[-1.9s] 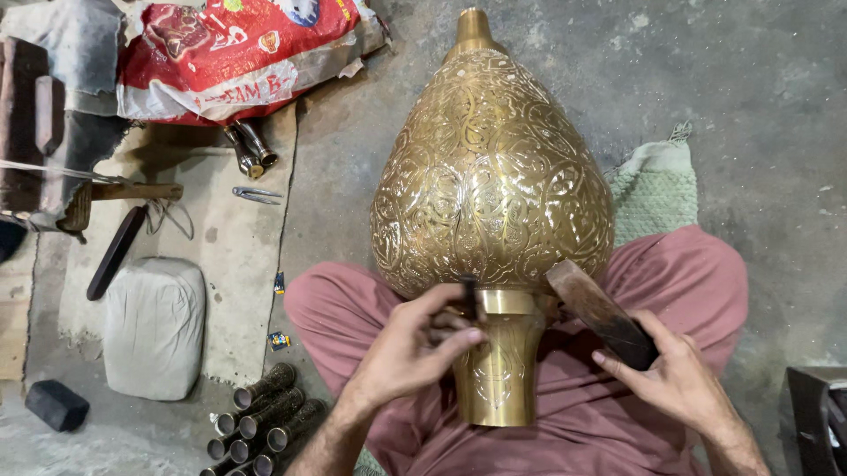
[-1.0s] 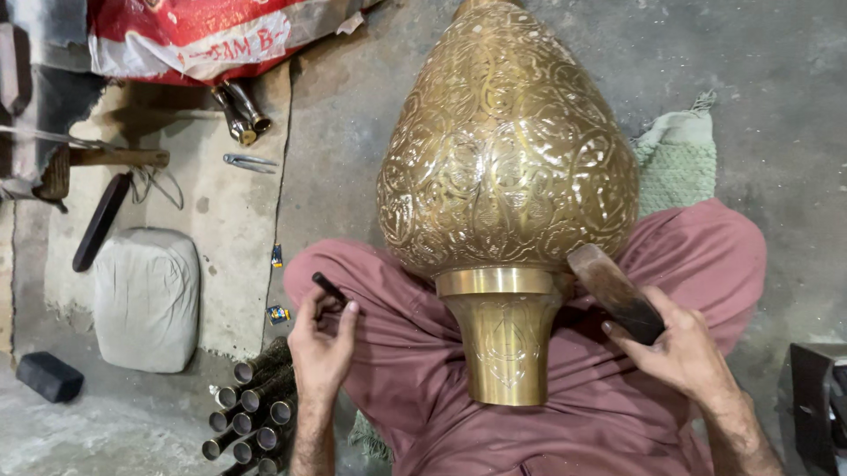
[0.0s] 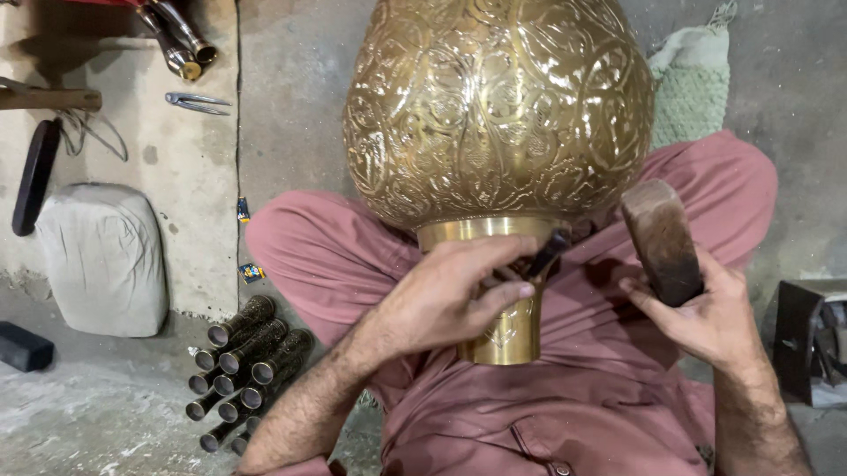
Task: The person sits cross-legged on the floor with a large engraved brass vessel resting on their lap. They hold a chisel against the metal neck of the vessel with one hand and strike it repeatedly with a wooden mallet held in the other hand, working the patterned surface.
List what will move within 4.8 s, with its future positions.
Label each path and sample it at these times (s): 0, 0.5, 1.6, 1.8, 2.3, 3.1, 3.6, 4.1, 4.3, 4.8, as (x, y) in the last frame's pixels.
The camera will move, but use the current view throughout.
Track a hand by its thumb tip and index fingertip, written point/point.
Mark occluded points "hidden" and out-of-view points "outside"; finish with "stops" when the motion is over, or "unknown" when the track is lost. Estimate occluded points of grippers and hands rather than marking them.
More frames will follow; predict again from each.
dark wooden mallet stick: (663, 243) (688, 237) (724, 199) (729, 191) (708, 184) (765, 149) (577, 189) (535, 177) (544, 173) (547, 165)
black metal chisel: (545, 257) (515, 240) (406, 235) (292, 238) (287, 254) (427, 267) (431, 280) (434, 286) (437, 280) (432, 277)
left hand: (530, 297)/(542, 255) (510, 282)/(512, 225) (422, 272)/(420, 240) (325, 258)/(309, 238) (319, 263)/(305, 256) (453, 290)/(436, 254) (460, 294)/(439, 271) (459, 301)/(442, 273) (461, 299)/(444, 266) (455, 296)/(440, 265)
right hand: (633, 291)/(645, 251) (634, 283)/(651, 265) (675, 228)/(677, 225) (688, 211)/(682, 212) (664, 208)/(665, 213) (680, 228)/(706, 205) (633, 210)/(626, 156) (590, 176)/(587, 134) (604, 180)/(592, 129) (612, 177)/(605, 125)

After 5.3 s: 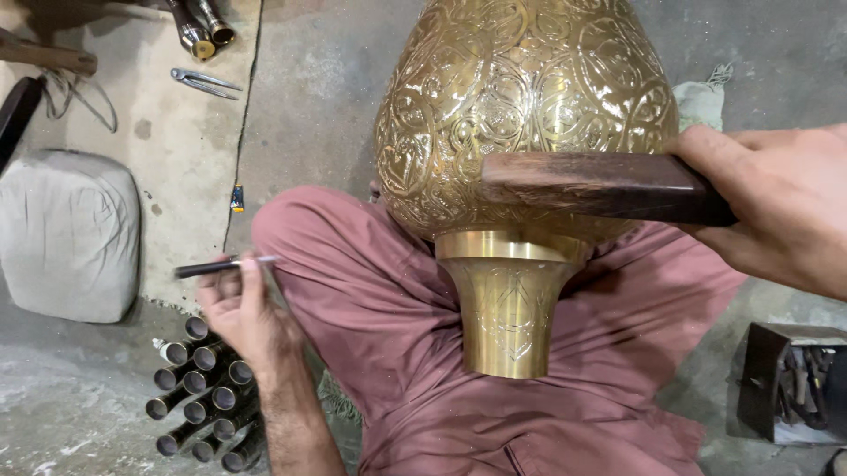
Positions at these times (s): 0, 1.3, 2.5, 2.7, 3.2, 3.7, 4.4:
dark wooden mallet stick: (615, 186) (671, 179) (577, 196) (600, 185) (586, 199) (585, 155) (651, 195)
black metal chisel: (222, 266) (458, 278) (449, 287) (455, 287) (477, 277) (430, 262) (488, 276)
left hand: (249, 257)/(227, 254) (486, 299)/(469, 266) (478, 306)/(457, 283) (478, 307)/(460, 289) (491, 300)/(480, 286) (458, 288)/(438, 247) (502, 308)/(496, 272)
right hand: (679, 219)/(671, 156) (672, 246)/(698, 170) (529, 225)/(525, 197) (570, 212)/(539, 170) (595, 200)/(559, 153) (639, 220)/(618, 103) (660, 275)/(671, 190)

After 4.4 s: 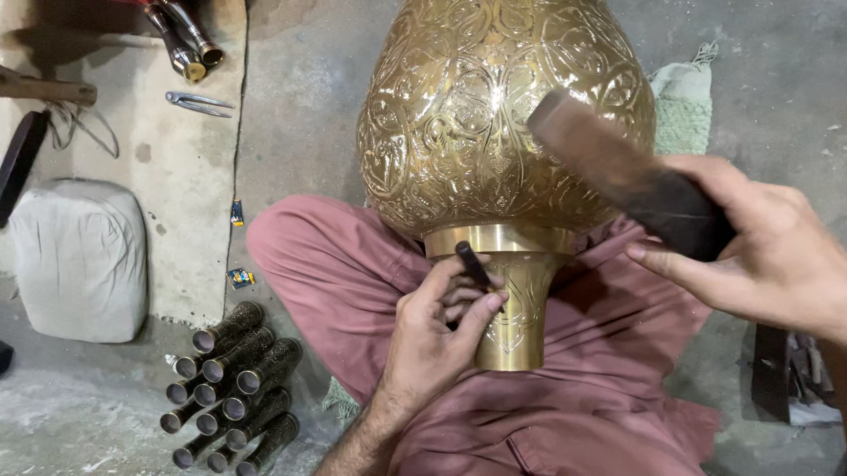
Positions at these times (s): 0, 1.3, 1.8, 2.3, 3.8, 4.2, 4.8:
dark wooden mallet stick: (633, 177) (554, 211) (547, 173) (565, 161) (622, 280) (580, 348) (580, 348)
black metal chisel: (476, 270) (479, 282) (479, 274) (481, 272) (449, 261) (621, 378) (518, 316)
left hand: (492, 301)/(484, 265) (495, 304)/(479, 272) (496, 304)/(480, 261) (497, 305)/(479, 259) (471, 292)/(463, 253) (605, 381)/(630, 364) (536, 345)/(543, 330)
right hand: (647, 258)/(651, 171) (624, 215)/(541, 165) (624, 218)/(564, 145) (633, 212)/(596, 122) (588, 323)/(651, 277) (649, 341)/(660, 327) (806, 394)/(826, 384)

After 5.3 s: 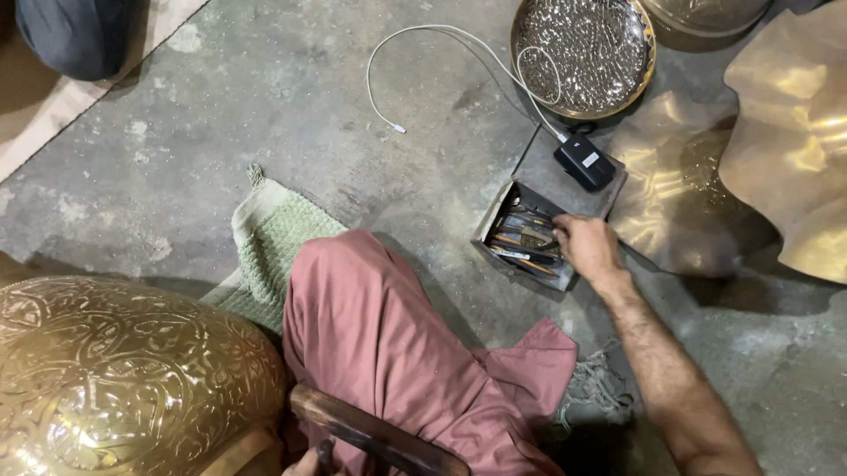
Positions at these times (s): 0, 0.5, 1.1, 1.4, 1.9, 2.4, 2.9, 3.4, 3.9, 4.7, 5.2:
dark wooden mallet stick: (380, 435) (380, 435) (380, 435) (380, 435) (380, 435) (380, 435) (379, 429) (446, 312) (365, 289) (218, 401) (234, 395)
black metal chisel: (324, 456) (319, 471) (291, 468) outside (507, 231) hidden hidden hidden hidden hidden hidden
brown steel chisel: hidden hidden (391, 351) outside outside outside outside outside outside outside outside
left hand: (348, 452)/(345, 436) (347, 453)/(343, 429) outside/(276, 474) outside outside outside outside outside outside outside outside
right hand: (547, 223)/(547, 210) (549, 221)/(551, 215) (397, 327)/(388, 307) outside (505, 240)/(504, 217) (357, 364)/(347, 338) (271, 449)/(270, 424) (437, 355)/(426, 320) (359, 381)/(325, 330) (189, 442)/(107, 450) (201, 437)/(107, 451)

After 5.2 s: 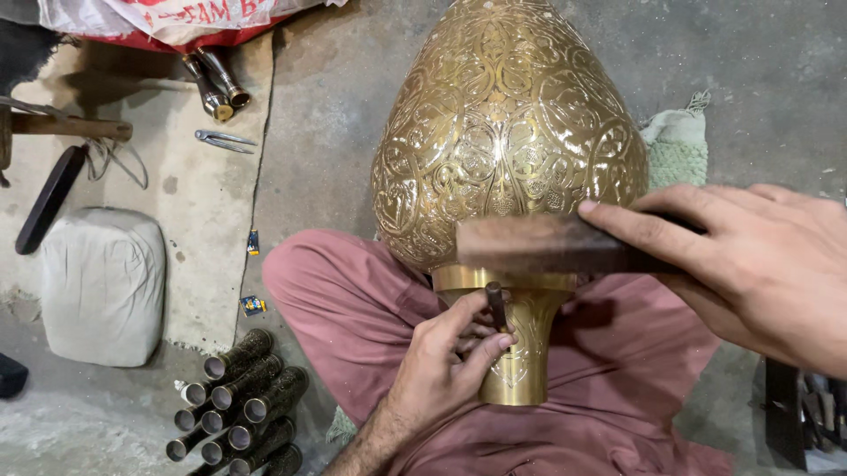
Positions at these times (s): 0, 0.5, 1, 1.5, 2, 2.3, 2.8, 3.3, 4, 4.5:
dark wooden mallet stick: (582, 246) (624, 246) (737, 282) (621, 242) (595, 238) (597, 251) (625, 257) (655, 330) (613, 317) (696, 345)
brown steel chisel: (499, 312) (466, 293) (461, 301) (507, 303) (514, 308) (517, 306) (533, 308) (566, 338) (577, 347) (568, 344)
left hand: (508, 343)/(494, 297) (478, 316)/(476, 278) (461, 307)/(460, 285) (509, 336)/(507, 289) (509, 337)/(509, 291) (514, 338)/(515, 289) (521, 340)/(532, 294) (535, 358)/(571, 330) (524, 351)/(584, 334) (531, 358)/(574, 338)
right hand: (647, 272)/(590, 202) (672, 292)/(647, 205) (661, 305)/(671, 282) (652, 299)/(657, 263) (654, 297)/(633, 246) (652, 295)/(635, 255) (669, 324)/(662, 282) (667, 379)/(686, 327) (624, 360)/(640, 333) (660, 368)/(681, 344)

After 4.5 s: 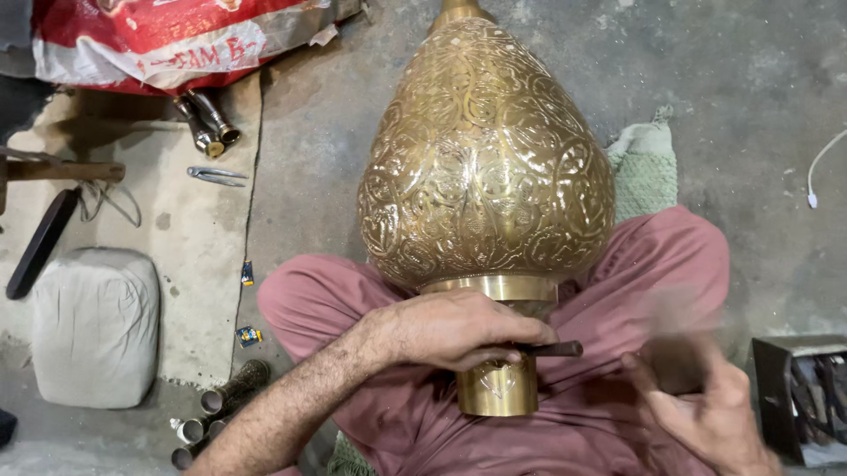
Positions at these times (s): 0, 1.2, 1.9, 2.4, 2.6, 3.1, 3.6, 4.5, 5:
dark wooden mallet stick: (678, 344) (523, 259) (486, 245) (475, 265) (463, 256) (551, 230) (687, 267) (656, 261) (637, 239)
brown steel chisel: (548, 349) (469, 324) (446, 347) (451, 335) (456, 326) (497, 318) (529, 314) (535, 317) (528, 310)
left hand: (515, 365)/(553, 343) (474, 342)/(466, 323) (468, 355)/(452, 341) (471, 351)/(460, 343) (476, 347)/(469, 333) (503, 343)/(505, 305) (521, 342)/(536, 304) (519, 346)/(530, 305) (509, 346)/(514, 306)
right hand: (643, 369)/(661, 344) (603, 247)/(585, 234) (521, 240)/(511, 219) (501, 259)/(487, 245) (523, 252)/(497, 234) (595, 288)/(576, 245) (625, 313)/(634, 298) (636, 309)/(634, 280) (632, 309)/(626, 256)

